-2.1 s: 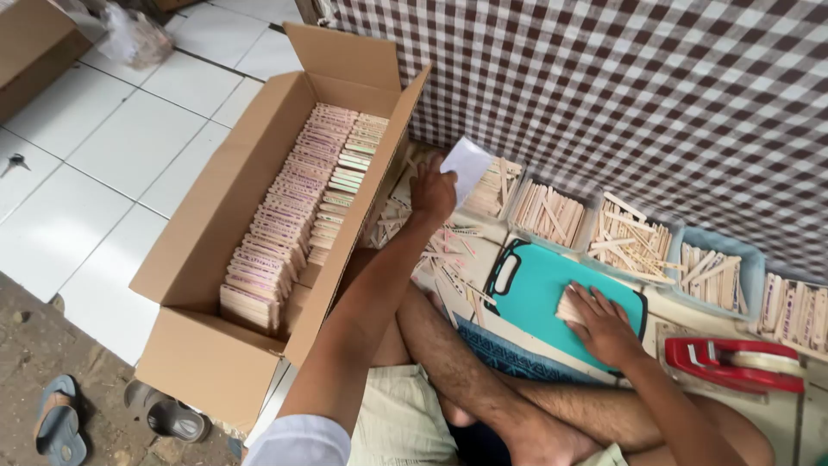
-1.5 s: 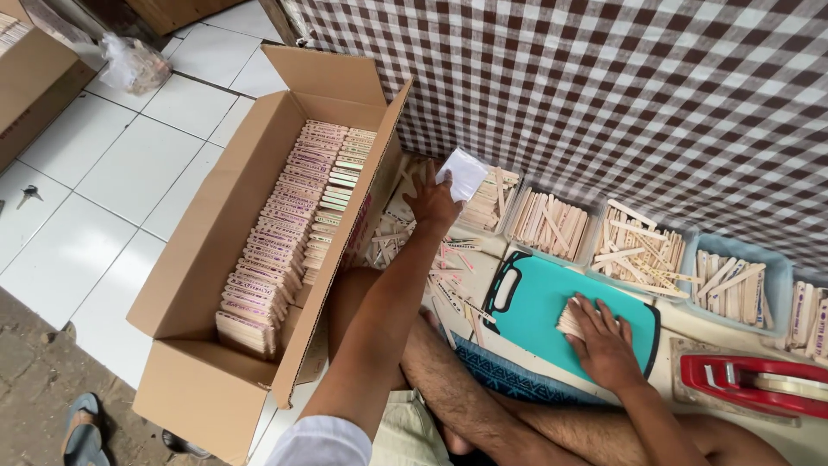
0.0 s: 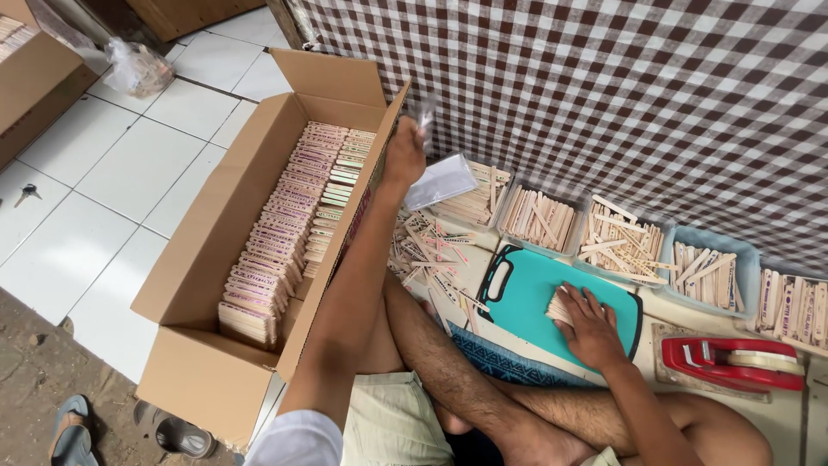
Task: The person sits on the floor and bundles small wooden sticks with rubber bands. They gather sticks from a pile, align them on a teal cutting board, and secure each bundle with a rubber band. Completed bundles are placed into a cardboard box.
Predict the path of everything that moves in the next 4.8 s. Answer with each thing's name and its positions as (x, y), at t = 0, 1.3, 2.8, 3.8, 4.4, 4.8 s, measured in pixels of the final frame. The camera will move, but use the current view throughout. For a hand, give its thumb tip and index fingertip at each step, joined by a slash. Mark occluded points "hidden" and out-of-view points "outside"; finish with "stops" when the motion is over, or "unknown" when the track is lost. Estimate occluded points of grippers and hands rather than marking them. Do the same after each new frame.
single clear plastic bag: (424, 119) (531, 288) (529, 284) (533, 286) (530, 279) (527, 286)
left hand: (426, 126)/(421, 136) (535, 267)/(509, 284) (534, 309)/(546, 283) (545, 318)/(548, 293) (542, 281)/(541, 278) (540, 295)/(540, 294)
right hand: (557, 322)/(557, 291) (554, 318)/(537, 299) (565, 312)/(572, 284) (559, 312)/(566, 293) stops

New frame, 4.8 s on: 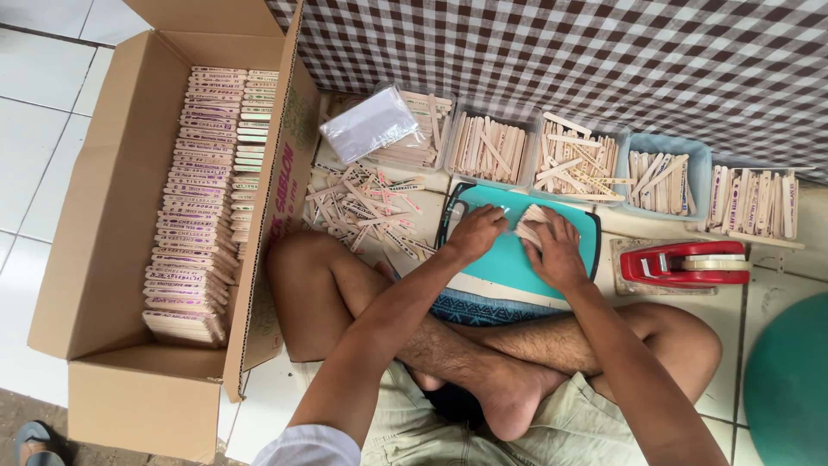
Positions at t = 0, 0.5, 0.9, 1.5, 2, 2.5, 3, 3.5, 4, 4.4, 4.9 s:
single clear plastic bag: (489, 220) (484, 214) (480, 211) (473, 209) (473, 213) (473, 220) stops
bundle of wooden sticks: (534, 227) (532, 225) (532, 222) (532, 224) (533, 224) (532, 224) (530, 223) (524, 230) (517, 239) (514, 241) (510, 241)
left hand: (503, 227)/(502, 225) (504, 223)/(493, 220) (502, 219)/(507, 208) (500, 228)/(513, 208) (498, 224)/(513, 215) (499, 236)/(507, 224) (496, 239)/(511, 224) (490, 232)/(504, 217) (489, 231)/(502, 224) (489, 231)/(502, 220) (490, 232)/(502, 205)
right hand: (524, 241)/(526, 223) (523, 239)/(527, 222) (521, 238)/(520, 224) (525, 237)/(535, 228) (524, 237)/(529, 220) (523, 237)/(537, 231) (519, 233)/(536, 224) (512, 243)/(528, 227) (506, 254)/(521, 238) (505, 258)/(517, 240) (502, 259)/(513, 237)

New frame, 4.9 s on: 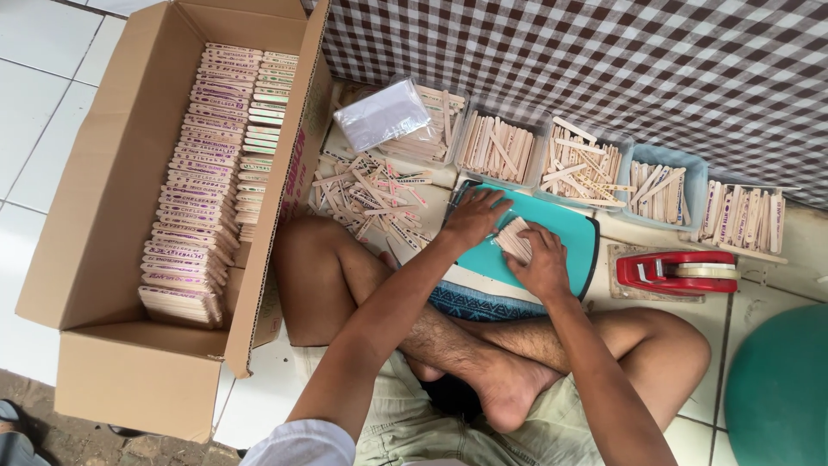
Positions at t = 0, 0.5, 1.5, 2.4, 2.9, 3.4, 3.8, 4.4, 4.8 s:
single clear plastic bag: (481, 220) (477, 225) (464, 225) (477, 225) (482, 231) (492, 228) stops
bundle of wooden sticks: (516, 239) (513, 240) (509, 240) (510, 239) (505, 238) (502, 230) (486, 227) stops
left hand: (496, 230)/(510, 204) (498, 218)/(494, 218) (509, 217)/(515, 203) (487, 260)/(509, 210) (506, 256)/(525, 221) (497, 247)/(503, 211) (513, 267)/(529, 212) (488, 246)/(502, 210) (489, 238)/(506, 212)
right hand: (508, 256)/(520, 235) (508, 260)/(510, 235) (501, 257)/(508, 229) (522, 268)/(530, 221) (517, 257)/(521, 222) (535, 239)/(537, 226) (537, 240)/(534, 224) (514, 239)/(522, 226) (507, 243)/(518, 223)

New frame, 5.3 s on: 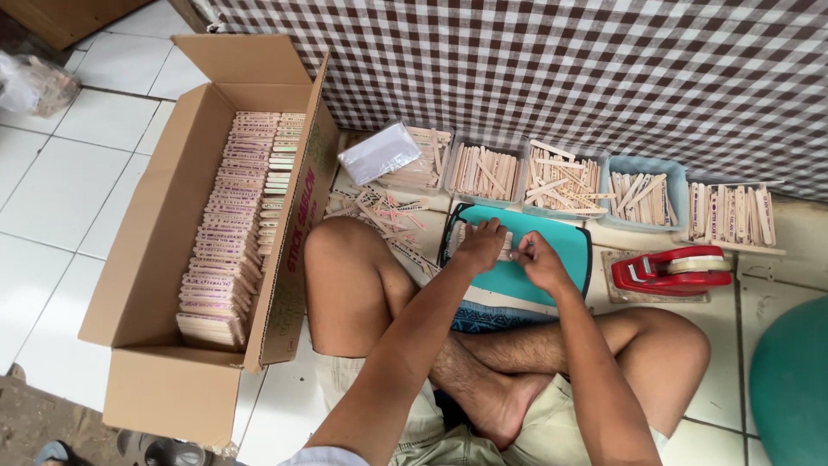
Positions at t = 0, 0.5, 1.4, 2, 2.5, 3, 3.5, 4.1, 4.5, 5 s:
left hand: (489, 255)/(502, 234) (497, 259)/(505, 228) (506, 256)/(497, 216) (511, 268)/(503, 221) (509, 271)/(504, 218) (507, 269)/(503, 219) (509, 261)/(511, 220) (515, 259)/(520, 216) stops
right hand: (515, 254)/(519, 248) (516, 261)/(518, 245) (521, 231)/(520, 225) (527, 222)/(526, 217) (505, 266)/(513, 244) (518, 257)/(522, 240) (738, 206)/(741, 217) (727, 199)/(726, 205) (703, 204)/(710, 213) (707, 206)/(710, 209)

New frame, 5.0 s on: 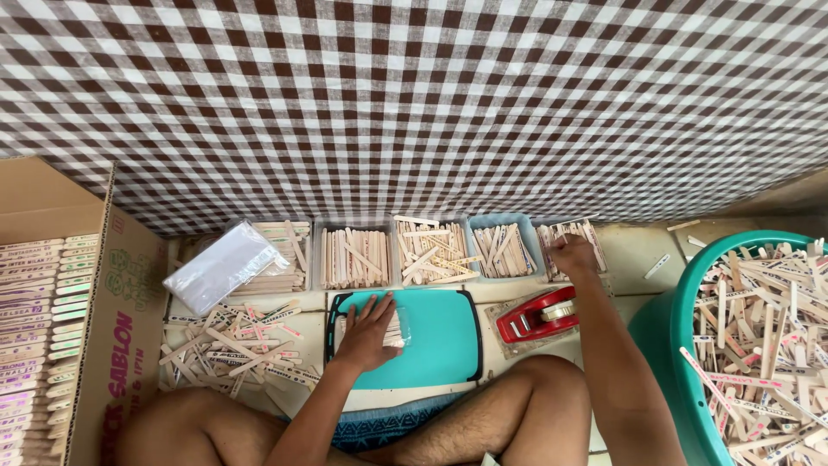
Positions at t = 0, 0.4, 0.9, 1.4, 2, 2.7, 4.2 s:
bundle of wooden sticks: (370, 329) (382, 325) (385, 326) (387, 321) (384, 322) stops
purple-printed wooden stick: hidden (488, 297) (425, 326) (417, 340) (412, 335) (392, 342) hidden
purple-printed wooden stick: hidden hidden (451, 315) (447, 318) (444, 321) (439, 323) (425, 333)
left hand: (399, 352)/(394, 303) (390, 356)/(394, 299) (384, 350)/(384, 308) (392, 339)/(387, 303) (399, 330)/(384, 297) (395, 326)/(385, 297) (404, 337)/(392, 307)
right hand: (549, 246)/(552, 248) (499, 302)/(498, 289) (434, 336)/(433, 327) (418, 344)/(411, 340) (429, 339)/(426, 329) (421, 335)/(413, 327) (427, 331)/(417, 322)

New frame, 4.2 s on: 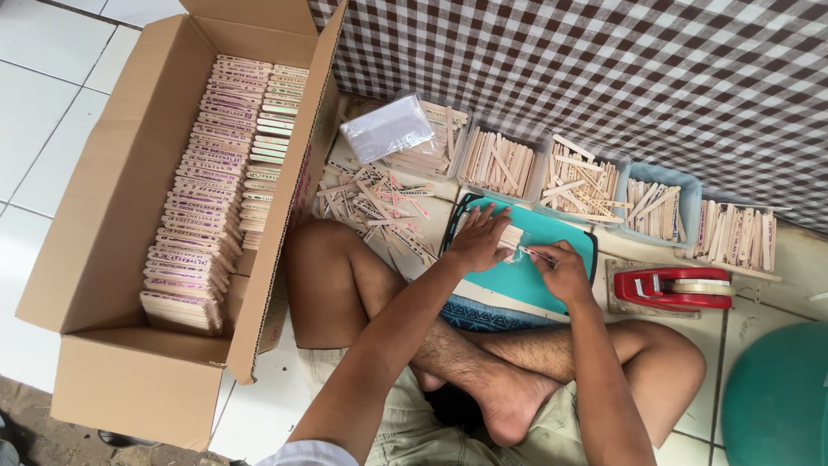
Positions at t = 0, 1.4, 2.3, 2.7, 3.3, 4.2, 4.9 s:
bundle of wooden sticks: (497, 236) (498, 241) (495, 241) (502, 242) (511, 243) (479, 234) hidden
left hand: (513, 251)/(510, 221) (515, 269)/(521, 225) (514, 263)/(518, 223) (514, 249)/(516, 222) (530, 255)/(529, 220) (535, 227)/(546, 220) (531, 231)/(529, 211)
right hand: (536, 254)/(530, 242) (541, 243)/(542, 225) (539, 246)/(537, 238) (464, 221)/(462, 215) (395, 221)/(398, 215) (541, 251)/(530, 253) (539, 241)/(541, 228)

